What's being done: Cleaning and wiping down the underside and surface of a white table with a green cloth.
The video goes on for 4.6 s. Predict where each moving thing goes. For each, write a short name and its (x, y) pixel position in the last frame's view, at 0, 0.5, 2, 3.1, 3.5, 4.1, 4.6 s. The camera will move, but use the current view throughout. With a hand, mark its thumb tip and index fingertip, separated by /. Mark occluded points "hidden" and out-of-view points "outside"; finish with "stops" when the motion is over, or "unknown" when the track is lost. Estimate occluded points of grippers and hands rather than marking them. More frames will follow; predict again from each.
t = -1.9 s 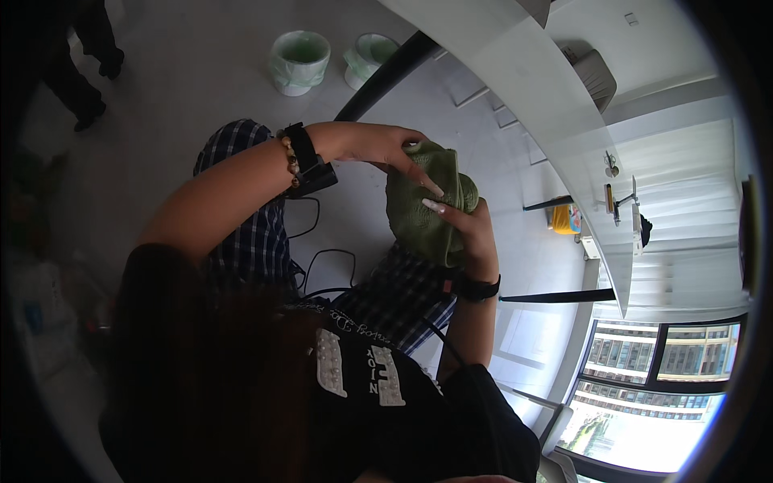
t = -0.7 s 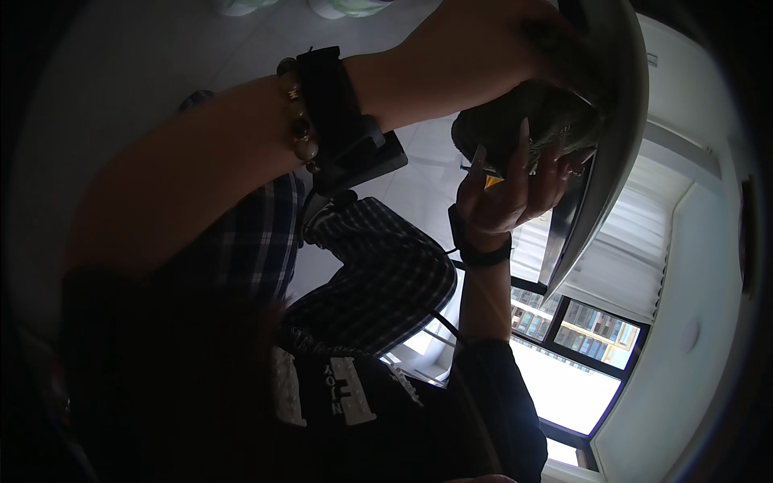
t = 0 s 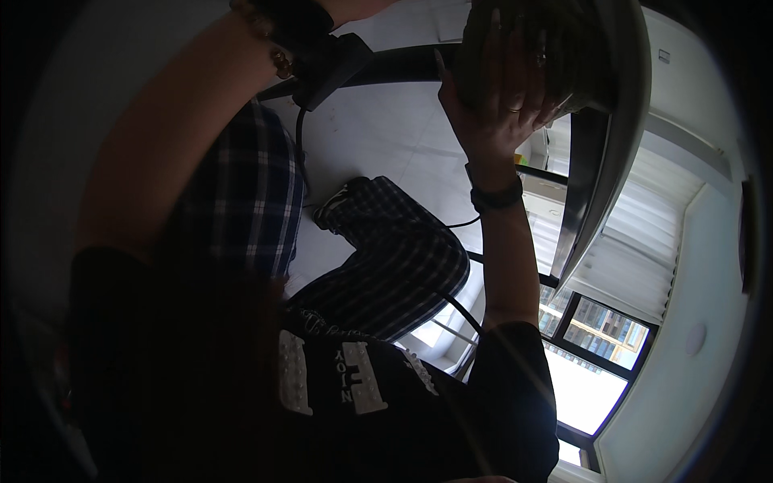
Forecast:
green cloth: (537, 54) (382, 48) (463, 96) (302, 55) (459, 16) (313, 62) (275, 71)
right hand: (436, 75)/(483, 39) (352, 96)/(347, 59) (416, 95)/(459, 88) (336, 51)/(316, 46) (521, 45)/(493, 15) (332, 50)/(312, 47) (295, 76)/(284, 74)

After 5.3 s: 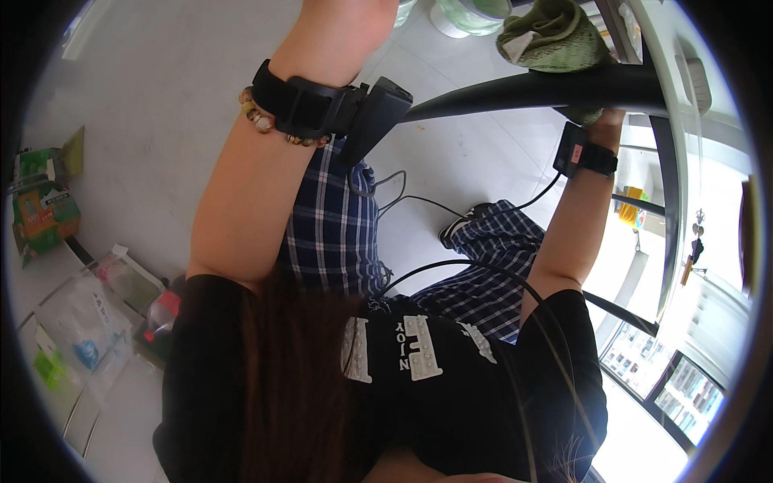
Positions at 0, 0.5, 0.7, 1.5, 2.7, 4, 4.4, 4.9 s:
green cloth: (558, 43) (455, 91) (419, 107) (452, 73) (529, 74) (615, 132) (570, 126) (515, 188)
right hand: (621, 66)/(596, 49) (505, 68)/(485, 61) (451, 95)/(433, 79) (481, 103)/(468, 89) (540, 124)/(544, 102) (593, 111)/(649, 153) (537, 122)/(584, 131) (547, 198)/(530, 175)

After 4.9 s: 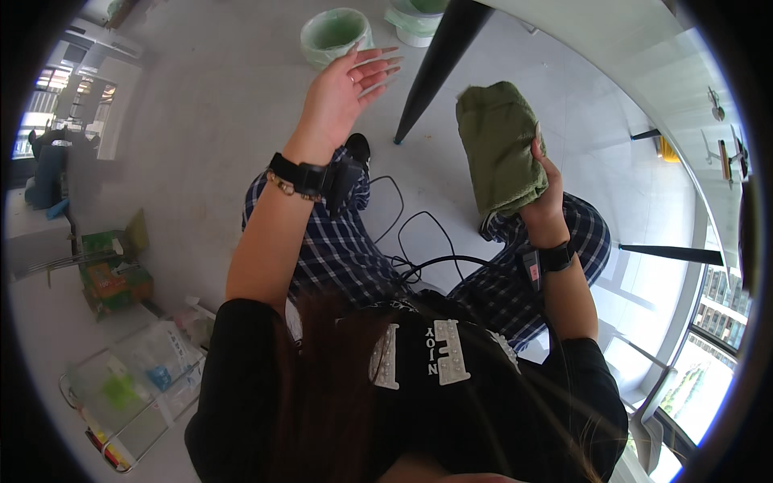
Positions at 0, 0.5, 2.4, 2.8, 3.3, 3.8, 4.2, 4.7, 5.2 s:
green cloth: (499, 147) (492, 158) (490, 143) (488, 150) (492, 154) (436, 145) (427, 115) (416, 114) (428, 119)
left hand: (355, 52)/(380, 54) (458, 111)/(475, 103) (427, 115)/(418, 105) (403, 115)/(405, 104) (434, 153)/(431, 112) (465, 137)/(469, 100) (432, 82)/(423, 55) (429, 71)/(422, 45) (378, 79)/(374, 49)
right hand: (533, 143)/(511, 129) (543, 164)/(512, 136) (543, 145)/(513, 116) (551, 148)/(517, 125) (557, 156)/(522, 135) (484, 157)/(460, 139) (465, 156)/(455, 137) (446, 168)/(456, 142) (509, 156)/(504, 142)

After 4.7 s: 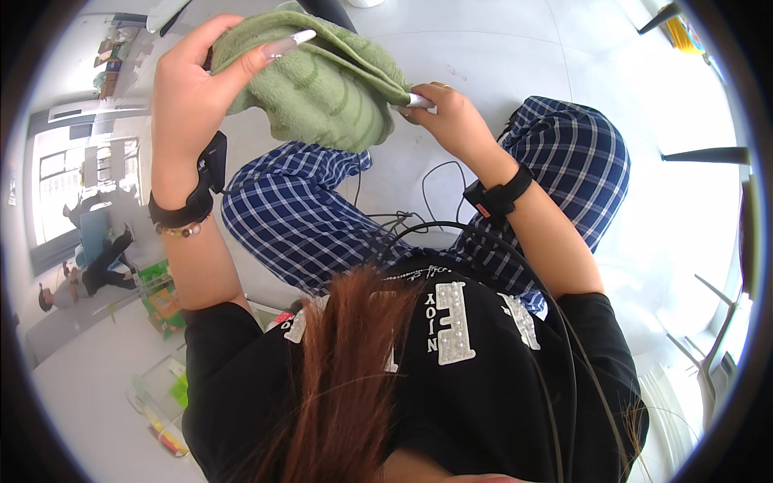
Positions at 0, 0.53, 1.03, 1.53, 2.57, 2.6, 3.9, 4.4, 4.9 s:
green cloth: (320, 82) (338, 79) (182, 15) hidden hidden hidden hidden hidden hidden
left hand: (269, 52)/(261, 32) (258, 75)/(253, 50) unknown
right hand: (401, 115)/(406, 85) (463, 77)/(452, 64) unknown

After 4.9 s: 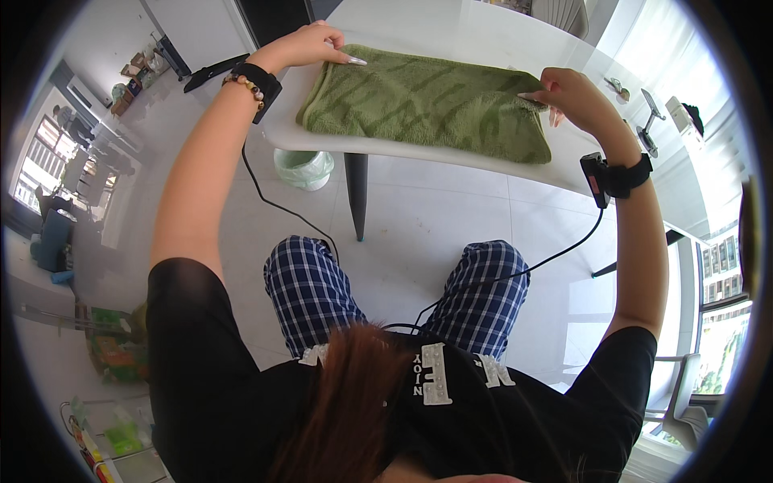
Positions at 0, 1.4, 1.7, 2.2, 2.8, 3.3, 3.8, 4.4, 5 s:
green cloth: (425, 104) (423, 98) (422, 102) (427, 106) (422, 107) (421, 105) (423, 105) (423, 78) (394, 163)
left hand: (351, 58)/(332, 53) (338, 52)/(340, 46) (297, 92)/(310, 78) (281, 107)/(294, 93) (282, 107)/(295, 92) (283, 110)/(297, 96) (280, 112)/(295, 97) (222, 36)/(236, 17) outside
right hand: (533, 90)/(550, 95) (535, 102)/(548, 112) (537, 137)/(547, 136) (550, 143)/(562, 143) (536, 155)/(543, 145) (543, 153)/(546, 147) (552, 139)/(548, 116) (604, 54)/(594, 40) (639, 8)/(630, 3)

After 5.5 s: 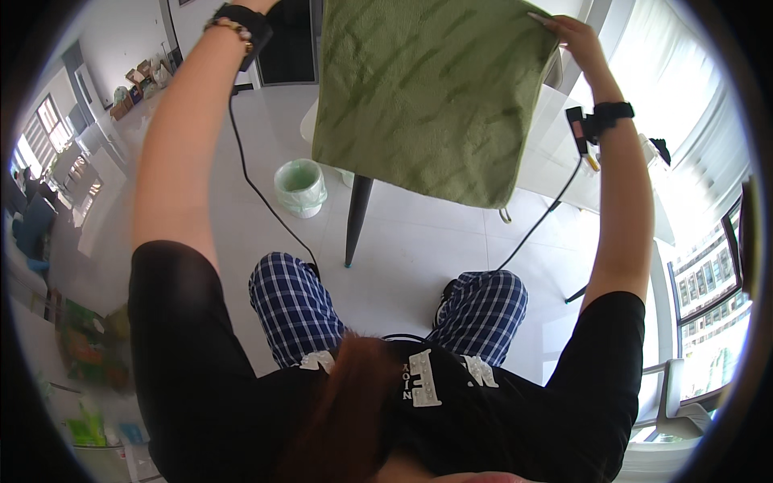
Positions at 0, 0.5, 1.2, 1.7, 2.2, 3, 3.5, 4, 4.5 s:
green cloth: (429, 94) (419, 131) (414, 143) (416, 144) (417, 140) (479, 144) (476, 145) (482, 150) (478, 157)
left hand: outside (315, 61)/(327, 54) (294, 171)/(301, 152) (307, 153)/(326, 159) (306, 149)/(313, 160) (473, 195)/(475, 201) (415, 229)/(454, 206) (403, 175)/(434, 131) (387, 155)/(418, 138)
right hand: (547, 22)/(543, 20) (543, 109)/(537, 99) (511, 212)/(508, 195) (525, 188)/(508, 184) (530, 177)/(518, 193) (560, 118)/(562, 130) (520, 190)/(513, 157) (466, 196)/(450, 181) (466, 215)/(468, 192)

